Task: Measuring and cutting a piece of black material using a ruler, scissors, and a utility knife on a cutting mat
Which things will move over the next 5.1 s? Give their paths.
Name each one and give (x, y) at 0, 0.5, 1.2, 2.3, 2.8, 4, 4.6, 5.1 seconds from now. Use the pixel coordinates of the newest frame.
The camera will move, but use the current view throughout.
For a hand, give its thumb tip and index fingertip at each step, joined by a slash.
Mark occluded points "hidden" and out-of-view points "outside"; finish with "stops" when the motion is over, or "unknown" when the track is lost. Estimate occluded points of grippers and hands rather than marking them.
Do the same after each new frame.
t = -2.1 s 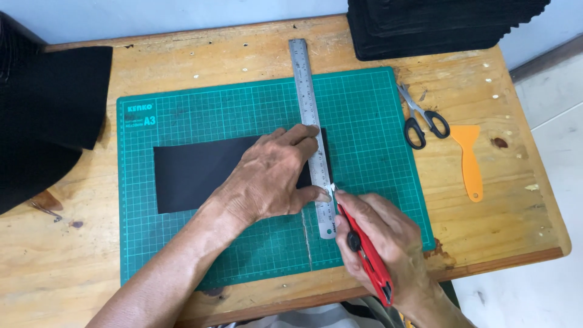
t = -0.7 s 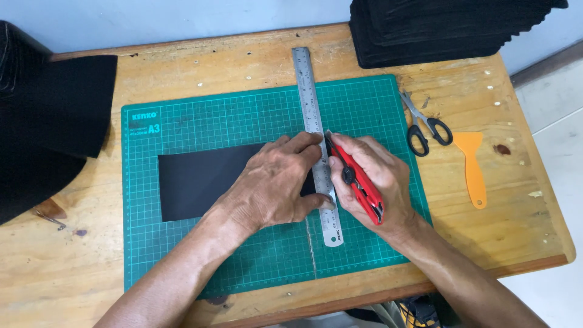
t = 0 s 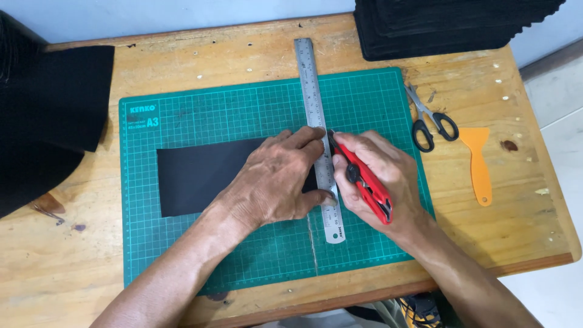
black rectangular piece of material: (232, 173) (234, 173) (226, 175) (258, 198) (268, 206) (215, 145) (211, 146) (220, 149)
steel ruler: (318, 139) (319, 140) (320, 143) (357, 111) stops
red utility knife: (363, 180) (399, 166) (421, 167) stops
black-handled scissors: (427, 118) (427, 118) (427, 118) (427, 118) (427, 118) (392, 124) (327, 168) (330, 164)
left hand: (325, 197)/(325, 153) (332, 202)/(323, 147) (321, 202)/(309, 136) (311, 157)/(314, 146) (326, 170)/(327, 158) (243, 91)/(226, 91) (246, 96)/(235, 93) (254, 100)/(246, 98)
right hand: (334, 154)/(331, 138) (376, 151)/(378, 123) (316, 175)/(327, 134) (360, 127)/(354, 120) (341, 140)/(336, 143) (376, 153)/(390, 151) (332, 187)/(325, 196) (331, 182)/(332, 197)

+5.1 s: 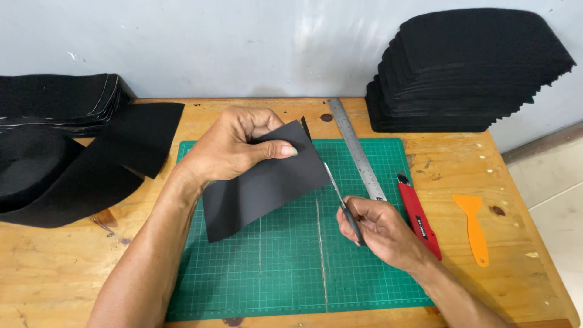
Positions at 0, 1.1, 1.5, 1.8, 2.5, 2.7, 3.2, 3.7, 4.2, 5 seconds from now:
black rectangular piece of material: (264, 183) (269, 192) (268, 194) (270, 194) (276, 201) (276, 202) (278, 206) (278, 209) (278, 213) (278, 219)
left hand: (294, 151)/(288, 149) (302, 159)/(291, 161) (302, 155)/(287, 165) (303, 155)/(283, 165) (312, 163)/(294, 173) (313, 164)/(291, 173) (316, 169)/(295, 179) (316, 169)/(296, 180) (319, 176)/(297, 186) (323, 175)/(311, 189)
right hand: (344, 221)/(344, 234) (343, 221)/(346, 237) (343, 221)/(343, 237) (343, 219)/(346, 239) (345, 218)/(358, 238) (346, 226)/(348, 239) (353, 225)/(341, 235) (341, 222)/(355, 241) (342, 217)/(352, 238) (352, 223)/(348, 239)

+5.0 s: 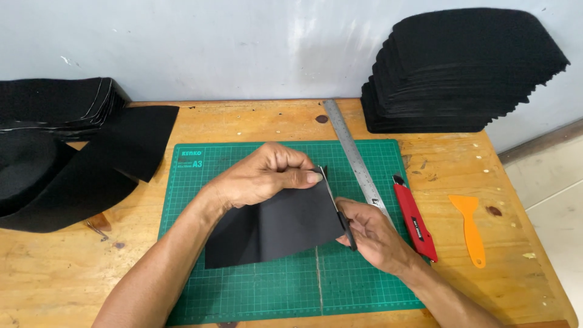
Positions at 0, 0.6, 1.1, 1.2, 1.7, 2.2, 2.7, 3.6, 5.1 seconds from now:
black rectangular piece of material: (272, 221) (272, 223) (271, 222) (270, 222) (257, 207) (262, 216) (264, 219) (263, 224) (251, 207)
left hand: (318, 177)/(306, 191) (318, 179)/(308, 193) (315, 180)/(305, 192) (316, 178)/(304, 191) (298, 166)/(279, 171) (306, 178)/(298, 184) (309, 180)/(299, 189) (311, 182)/(297, 193) (293, 166)/(287, 170)
right hand: (347, 225)/(343, 241) (332, 222)/(342, 242) (332, 225)/(349, 241) (330, 229)/(342, 241) (338, 230)/(341, 240) (340, 229)/(337, 242) (328, 234)/(347, 242) (327, 234)/(349, 242) (339, 228)/(355, 242)

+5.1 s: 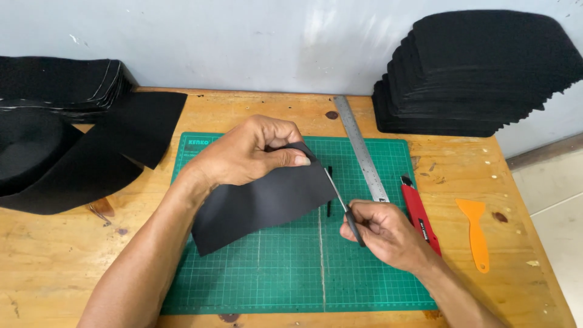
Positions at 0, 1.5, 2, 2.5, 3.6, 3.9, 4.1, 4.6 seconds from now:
black rectangular piece of material: (261, 200) (242, 198) (275, 187) (295, 179) (293, 203) (290, 204) (278, 202) (276, 209)
black-handled scissors: (346, 210) (559, 278) (347, 166) (343, 177) (357, 168) (359, 168) (362, 176) (345, 214)
left hand: (307, 160)/(300, 163) (273, 170)/(278, 153) (291, 138)/(285, 139) (290, 131)/(292, 93) (217, 215)/(233, 202) (217, 221)/(229, 191) (211, 224)/(223, 195) (192, 217)/(209, 202)
right hand: (346, 225)/(362, 240) (575, 288)/(564, 268) (333, 183)/(346, 175) (326, 198)/(342, 176) (349, 188)/(368, 164) (358, 190)/(374, 163) (356, 189)/(374, 167) (343, 226)/(349, 198)

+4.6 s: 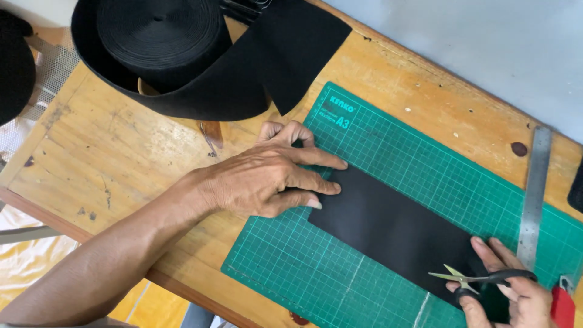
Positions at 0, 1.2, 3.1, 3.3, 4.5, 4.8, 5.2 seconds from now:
black rectangular piece of material: (405, 239) (402, 235) (405, 231) (389, 213) (395, 215) (400, 219) (399, 226)
black-handled scissors: (476, 282) (484, 293) (536, 278) (530, 277) (491, 263) (515, 273) (489, 267)
left hand: (318, 207)/(338, 192) (311, 213)/(327, 188) (315, 207)/(327, 181) (313, 206)/(327, 181) (319, 210)/(326, 185) (322, 219)/(330, 187) (320, 219)/(335, 183)
right hand: (458, 287)/(501, 274) (479, 291)/(470, 266) (511, 297)/(538, 296) unknown

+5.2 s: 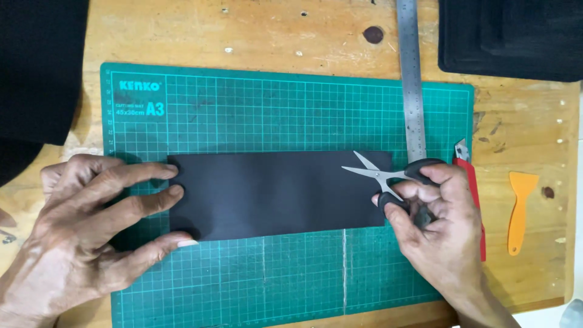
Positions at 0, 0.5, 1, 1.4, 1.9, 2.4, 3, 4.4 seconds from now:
black rectangular piece of material: (281, 194) (280, 195) (274, 193) (276, 193) (277, 195) (277, 194) (282, 194) (239, 218)
black-handled scissors: (390, 179) (385, 184) (355, 212) (398, 176) (391, 171) (383, 178) (386, 180) hidden
left hand: (186, 240)/(176, 194) (187, 242)/(176, 195) (181, 243)/(174, 199) (180, 243)/(174, 196) (183, 242)/(177, 192) (184, 243)/(180, 191) (182, 238)/(176, 199) (148, 256)/(163, 208)
right hand: (384, 201)/(419, 177) (384, 209)/(419, 180) (360, 217)/(381, 203) (386, 198)/(432, 175) (386, 195)/(425, 170) (381, 201)/(416, 177) (384, 201)/(418, 177) unknown

